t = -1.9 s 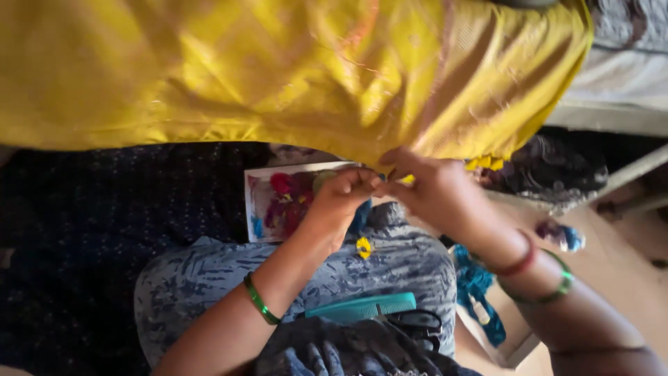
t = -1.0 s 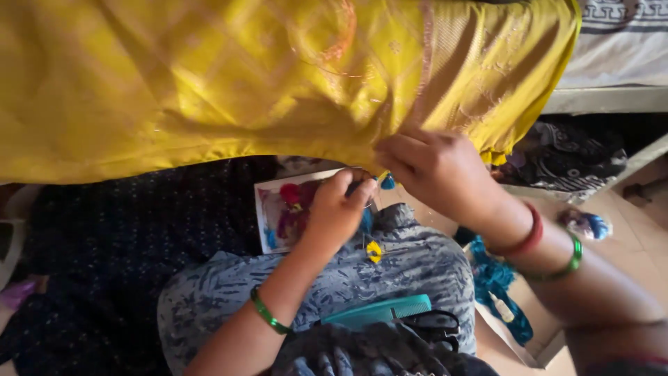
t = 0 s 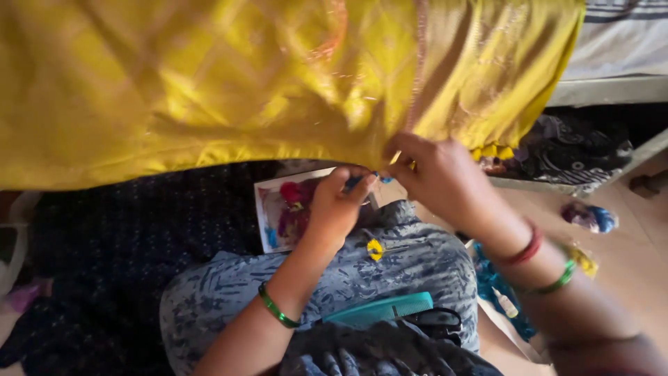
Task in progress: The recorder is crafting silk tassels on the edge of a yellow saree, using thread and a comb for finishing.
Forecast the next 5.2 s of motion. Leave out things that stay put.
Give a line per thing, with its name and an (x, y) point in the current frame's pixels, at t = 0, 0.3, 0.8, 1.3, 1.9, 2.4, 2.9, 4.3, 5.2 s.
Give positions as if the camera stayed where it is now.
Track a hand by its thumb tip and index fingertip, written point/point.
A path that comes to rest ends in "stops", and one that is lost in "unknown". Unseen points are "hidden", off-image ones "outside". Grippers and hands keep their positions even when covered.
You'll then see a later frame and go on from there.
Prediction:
yellow silk saree: (301, 84) (287, 90) (299, 81) (293, 81) (291, 78) (287, 82) (295, 82) (295, 81) (294, 89)
blue silk thread bunch: (355, 185) (362, 212) (373, 197) (371, 199) (368, 203) (367, 203) (367, 204) (374, 184) (378, 193)
left hand: (372, 179)/(368, 175) (368, 182)/(360, 177) (376, 178)/(366, 174) (380, 185)/(374, 183) (373, 184)/(371, 180) (374, 186)/(372, 185) (368, 188)/(365, 188) (369, 184)/(367, 182) (375, 207)/(375, 202)
right hand: (386, 168)/(387, 156) (380, 174)/(378, 175) (381, 169)/(382, 174) (385, 176)/(387, 170) (395, 174)/(386, 149) (385, 183)/(382, 172) (394, 173)/(393, 161) (394, 188)/(388, 178) (393, 174)/(386, 168)

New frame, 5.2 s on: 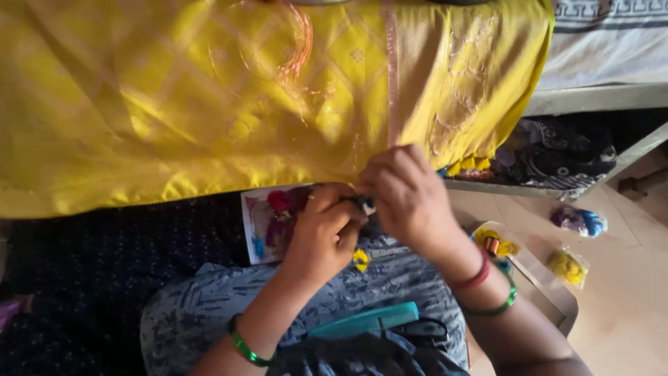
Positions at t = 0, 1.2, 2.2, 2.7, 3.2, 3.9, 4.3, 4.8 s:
blue silk thread bunch: (363, 207) (355, 205) (351, 218) (354, 222) (358, 226) (359, 197) (351, 176) (351, 211)
black-handled scissors: (417, 332) (417, 332) (417, 332) (417, 332) (417, 332) (417, 332) (399, 341) (460, 323)
left hand: (361, 220)/(360, 216) (349, 181)/(344, 183) (345, 194)/(345, 198) (358, 201)/(354, 199) (343, 188)/(340, 191) (353, 207)/(350, 206) (350, 182)/(344, 186) (350, 184)/(345, 180)
right hand: (377, 188)/(369, 182) (395, 203)/(368, 195) (360, 199)/(354, 188) (375, 205)/(369, 192) (386, 193)/(389, 192) (380, 272)/(380, 267) (430, 356)/(414, 341) (490, 352)/(478, 343)

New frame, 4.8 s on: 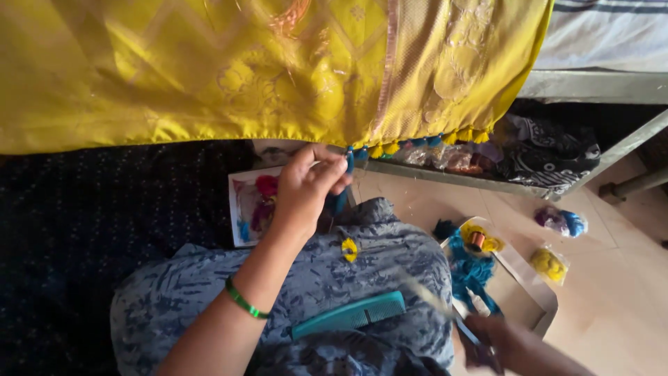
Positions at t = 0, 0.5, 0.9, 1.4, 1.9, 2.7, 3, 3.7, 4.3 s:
blue silk thread bunch: (341, 191) (339, 194) (341, 174) (343, 196) (343, 197) (298, 285) (284, 253) (370, 214) (444, 230)
black-handled scissors: (447, 310) (415, 226) (454, 212) (416, 174) (409, 171) (390, 319) stops
long metal needle: (375, 248) (375, 248) (375, 248) (375, 248) (375, 248) (310, 258) hidden hidden (461, 207)
left hand: (341, 164)/(337, 159) (332, 165)/(329, 168) (353, 145)/(358, 146) (346, 167)/(355, 169) (347, 166)/(354, 171) (284, 293)/(293, 295) (259, 259)/(269, 258) (354, 229)/(346, 211) (354, 144)/(358, 142)
right hand: (475, 340)/(463, 332) (435, 270)/(438, 268) (473, 264)/(481, 245) (444, 227)/(468, 194) (440, 219)/(458, 192) (358, 268)/(349, 265) (331, 238)/(319, 232) (344, 213)/(345, 205) (464, 197)/(468, 187)

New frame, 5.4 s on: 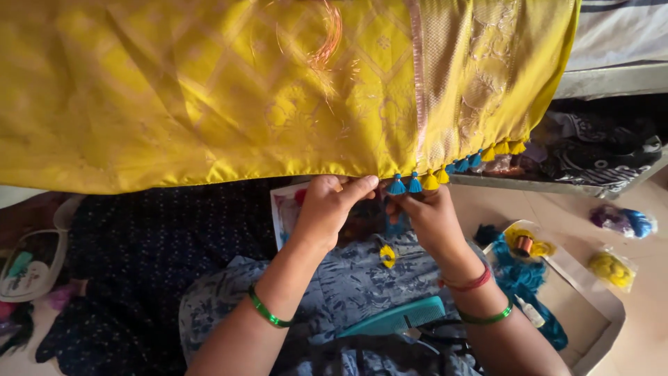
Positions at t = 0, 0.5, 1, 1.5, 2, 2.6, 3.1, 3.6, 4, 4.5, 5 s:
yellow silk saree: (297, 92) (291, 93) (292, 100) (285, 98) (287, 96) (293, 99) (306, 110) (328, 151) (308, 127) (297, 96) (288, 93)
blue silk thread bunch: (395, 221) (385, 220) (375, 210) (365, 200) (391, 145) (366, 195) (373, 196) (351, 205) (360, 195) (365, 191) (359, 187)
teal plastic comb: (392, 319) (392, 319) (392, 319) (392, 319) (392, 319) (392, 319) (392, 319) (392, 319) (371, 332) (435, 206) (425, 194)
long metal needle: hidden (377, 186) (385, 174) (395, 162) (467, 86) hidden hidden hidden hidden hidden hidden
left hand: (370, 180)/(374, 174) (369, 180)/(379, 187) (373, 185)/(381, 191) (366, 171)/(382, 175) (363, 171)/(375, 177) (368, 187)/(378, 192) (355, 182)/(359, 173) (365, 174)/(365, 155) (364, 166)/(372, 158) (368, 164)/(371, 166) (366, 169)/(370, 159)
right hand: (392, 192)/(387, 188) (381, 192)/(379, 189) (394, 175)/(398, 171) (409, 154)/(414, 156) (476, 70)/(488, 72) (380, 254)/(369, 244) (378, 175)/(371, 181) (393, 285)/(383, 280) (391, 330)/(386, 319) (428, 204)/(400, 192) (416, 206)/(390, 194)

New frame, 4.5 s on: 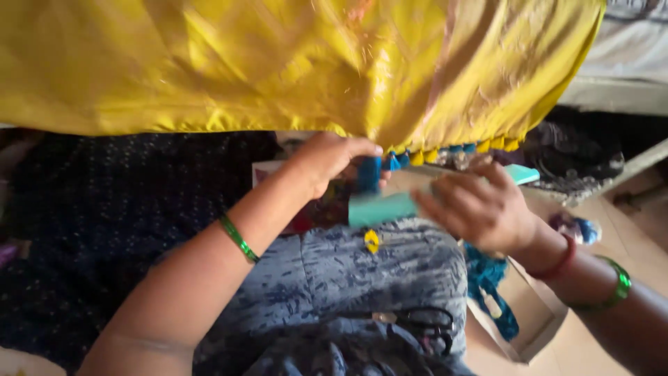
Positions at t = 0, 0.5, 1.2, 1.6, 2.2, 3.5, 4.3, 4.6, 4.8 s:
yellow silk saree: (308, 68) (298, 64) (300, 65) (286, 66) (296, 62) (300, 73) stops
blue silk thread bunch: (367, 174) (361, 170) (365, 178) (361, 182) (378, 198) (365, 179) (360, 176) (348, 175) (352, 174)
teal plastic comb: (438, 195) (428, 183) (349, 292) stops
thin copper thread strand: hidden hidden hidden hidden hidden hidden (337, 122) (352, 198) (355, 196)
left hand: (374, 147)/(375, 150) (370, 152)/(374, 143) (369, 174)/(374, 179) (358, 187)/(362, 184) (373, 173)/(380, 167) (363, 164)/(369, 168) (353, 156)/(359, 162) (340, 151)/(344, 158) (343, 154)/(351, 158)
right hand: (434, 192)/(410, 177) (421, 192)/(399, 179) (382, 252)/(374, 243) (371, 159)/(363, 167) (402, 171)/(404, 171) (479, 212)/(466, 213) (468, 237)/(448, 229) (604, 261)/(599, 263) (616, 252)/(614, 250)

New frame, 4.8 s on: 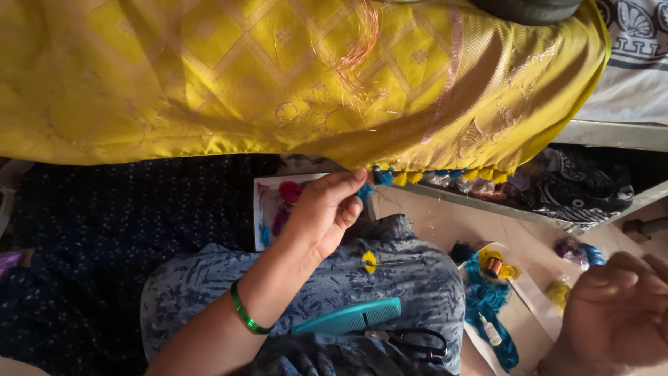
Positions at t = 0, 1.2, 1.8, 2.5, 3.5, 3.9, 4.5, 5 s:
yellow silk saree: (313, 84) (327, 89) (312, 85) (315, 83) (322, 77) (312, 69) (323, 78) (311, 78)
blue silk thread bunch: (364, 193) (372, 201) (369, 223) (381, 191) (365, 206) (360, 211) (380, 183) (362, 209)
thin copper thread strand: (365, 215) (378, 229) (343, 230) (371, 181) (370, 174) (350, 224) (371, 174) (374, 183)
left hand: (357, 172)/(364, 176) (369, 180)/(376, 184) (382, 200)/(383, 206) (369, 190)/(371, 184) (377, 189)/(380, 187) (371, 189)/(375, 194) (375, 188)/(372, 182) (372, 189)/(372, 186)
right hand: (638, 296)/(636, 294) (441, 238)/(435, 203) (416, 187)/(410, 174) (377, 171)/(373, 163) (377, 171)/(372, 165) (383, 190)/(382, 180) (380, 170)/(368, 162) (385, 186)/(385, 183)

